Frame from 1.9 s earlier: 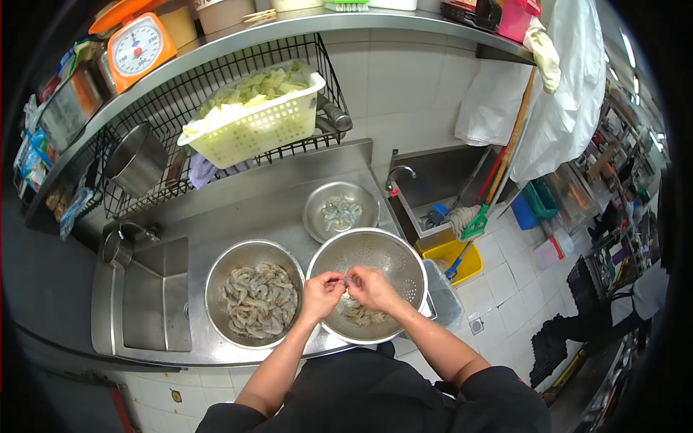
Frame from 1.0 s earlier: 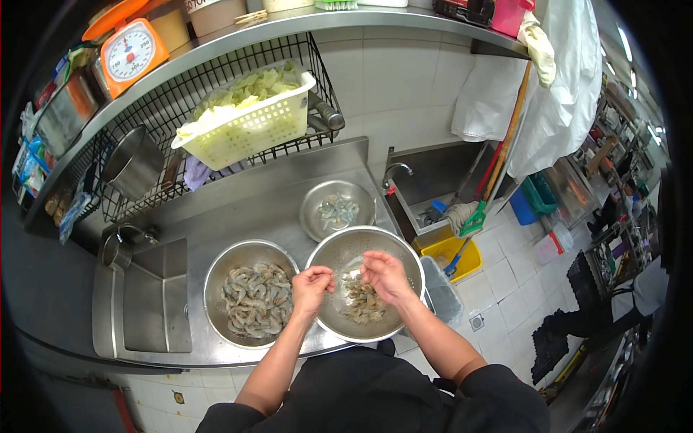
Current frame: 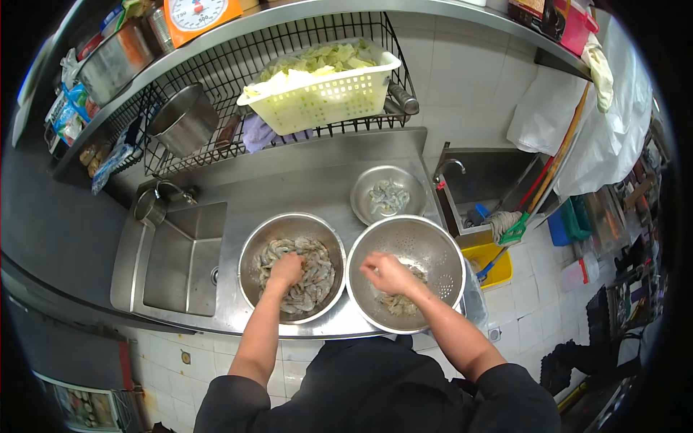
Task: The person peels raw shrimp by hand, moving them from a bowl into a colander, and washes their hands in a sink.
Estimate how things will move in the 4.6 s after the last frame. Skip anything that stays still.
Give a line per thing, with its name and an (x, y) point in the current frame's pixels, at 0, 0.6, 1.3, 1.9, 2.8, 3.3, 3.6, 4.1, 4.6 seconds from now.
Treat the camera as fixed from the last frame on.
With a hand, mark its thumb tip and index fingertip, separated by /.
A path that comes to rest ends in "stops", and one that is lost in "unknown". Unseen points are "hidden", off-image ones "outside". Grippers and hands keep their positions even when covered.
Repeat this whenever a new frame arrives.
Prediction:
raw grey shrimp: hidden (327, 255) (378, 262) (384, 256) (393, 248) (393, 257) (394, 258) (386, 265) (392, 267)
left hand: (298, 267)/(301, 261) (325, 232)/(325, 227) (372, 241)/(372, 237) (395, 248)/(389, 251) (391, 245)/(393, 239) (389, 256)/(394, 248) (392, 252)/(395, 246) (386, 254)/(387, 252) (383, 259)/(382, 255)
right hand: (364, 267)/(365, 265) (337, 265)/(340, 252) (387, 261)/(386, 254) (393, 266)/(397, 263) (393, 258)/(392, 254) (404, 251)/(401, 249) (400, 252)/(396, 250) (390, 258)/(395, 257) (395, 261)/(396, 260)

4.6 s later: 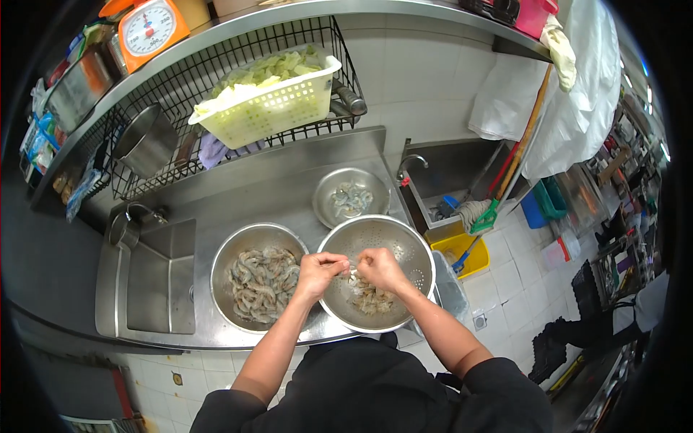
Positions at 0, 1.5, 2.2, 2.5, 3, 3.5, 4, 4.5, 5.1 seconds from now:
raw grey shrimp: hidden (342, 264) (355, 266) (348, 256) (344, 252) (355, 257) (350, 266) (343, 273) hidden
left hand: (346, 261)/(345, 257) (340, 251)/(344, 247) (351, 245)/(353, 250) (340, 242)/(348, 240) (341, 246)/(344, 239) (350, 253)/(352, 246) (345, 257)/(346, 255) (341, 263)/(337, 264) (249, 272)/(248, 273)
right hand: (359, 262)/(361, 261) (345, 263)/(348, 256) (357, 272)/(361, 269) (360, 263)/(359, 260) (349, 269)/(350, 265) (359, 246)/(355, 244) (353, 260)/(353, 254) (344, 274)/(344, 268) (321, 265)/(325, 263)

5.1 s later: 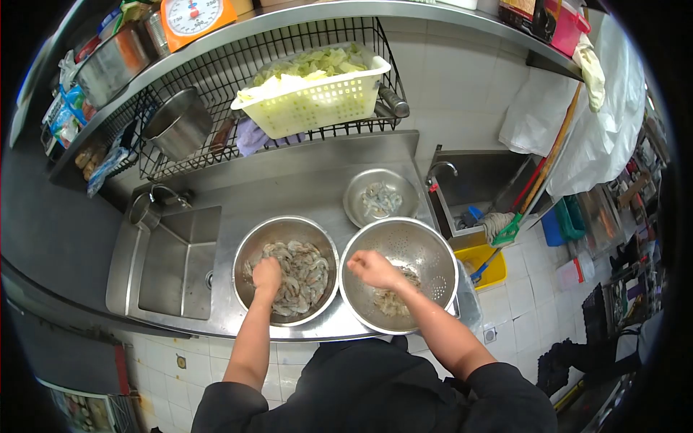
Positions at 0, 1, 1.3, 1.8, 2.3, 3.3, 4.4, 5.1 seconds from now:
raw grey shrimp: hidden hidden (301, 263) (347, 261) (377, 265) (382, 259) (386, 265) (383, 231)
left hand: (273, 263)/(271, 264) (308, 265)/(310, 261) (302, 271)/(300, 263) (348, 250)/(349, 250) (374, 251)/(377, 253) (374, 259)/(380, 250) (380, 258)/(381, 255) (350, 253)/(351, 259)
right hand: (349, 263)/(353, 262) (343, 276)/(346, 276) (342, 279)/(346, 279) (351, 262)/(357, 260) (377, 271)/(382, 270) (390, 257)/(388, 256) (391, 256)/(391, 256) (381, 231)/(376, 242)

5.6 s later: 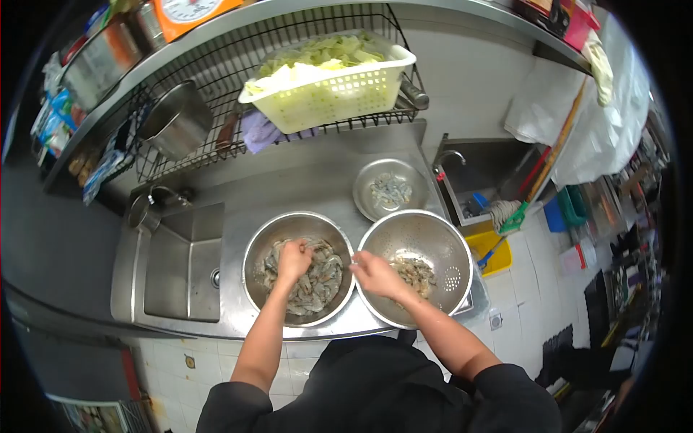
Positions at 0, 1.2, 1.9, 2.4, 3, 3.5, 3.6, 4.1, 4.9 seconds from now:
raw grey shrimp: (306, 248) (405, 263) (396, 249) (405, 254) (401, 261) (409, 260) (408, 262) hidden hidden
left hand: (304, 246)/(306, 240) (404, 243)/(396, 247) (390, 243)/(392, 238) (398, 253)/(402, 244) (398, 249)/(398, 246) (390, 250)/(390, 248) (389, 250)/(388, 248) (384, 249)/(381, 251) (351, 246)/(346, 236)
right hand: (351, 265)/(354, 256) (411, 277)/(416, 273) (399, 261)/(397, 258) (415, 248)/(414, 252) (408, 257)/(407, 255) (413, 256)/(413, 256) (411, 261)/(409, 257) (394, 250)/(389, 246) (359, 269)/(362, 260)

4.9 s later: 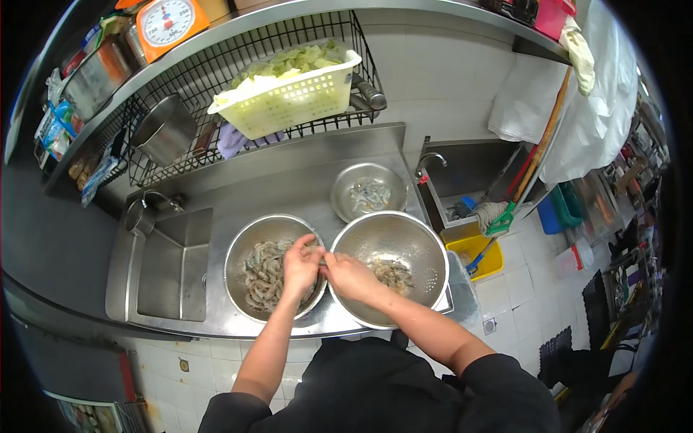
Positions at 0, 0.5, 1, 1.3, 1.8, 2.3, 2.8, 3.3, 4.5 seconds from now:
raw grey shrimp: (319, 257) (343, 252) (367, 247) (363, 243) (360, 240) (372, 255) (368, 252) (363, 262) hidden
left hand: (320, 246)/(316, 237) (369, 237)/(366, 246) (361, 237)/(369, 236) (360, 239)/(365, 235) (355, 236)/(358, 229) (368, 250)/(370, 242) (363, 247)/(365, 241) (366, 252)/(366, 248) (274, 237)/(278, 241)
right hand: (327, 268)/(330, 259) (368, 269)/(373, 263) (366, 261)/(366, 254) (364, 256)/(363, 252) (368, 284)/(373, 279) (377, 252)/(374, 251) (376, 251)/(370, 248) (370, 257)/(372, 255) (360, 216)/(356, 216)

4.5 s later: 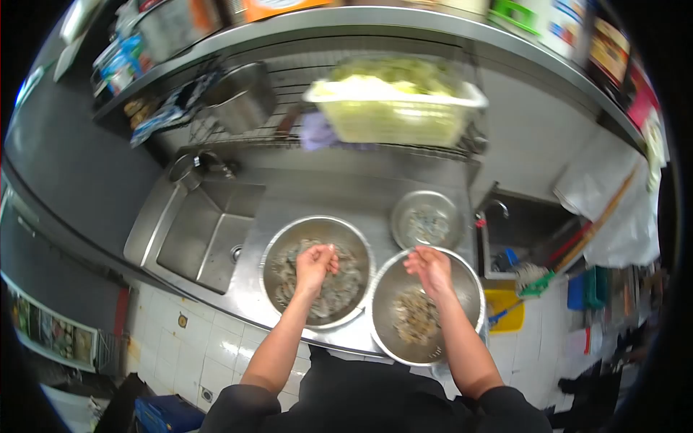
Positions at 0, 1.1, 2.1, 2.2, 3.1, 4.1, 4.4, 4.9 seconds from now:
raw grey shrimp: hidden hidden hidden hidden (357, 273) (420, 279) (423, 284) (418, 289)
left hand: (330, 242)/(332, 247) (201, 189)/(211, 185) (239, 162)/(239, 168) (242, 148)/(245, 153) (358, 268)/(362, 270) (418, 270)/(424, 268) (416, 269)/(420, 264) (413, 290)/(422, 278)
right hand: (420, 248)/(416, 246) (215, 187)/(214, 189) (252, 215)/(256, 219) (300, 240)/(302, 238) (369, 269)/(369, 266) (414, 287)/(412, 283) (424, 293)/(426, 296) (425, 284)/(426, 278)

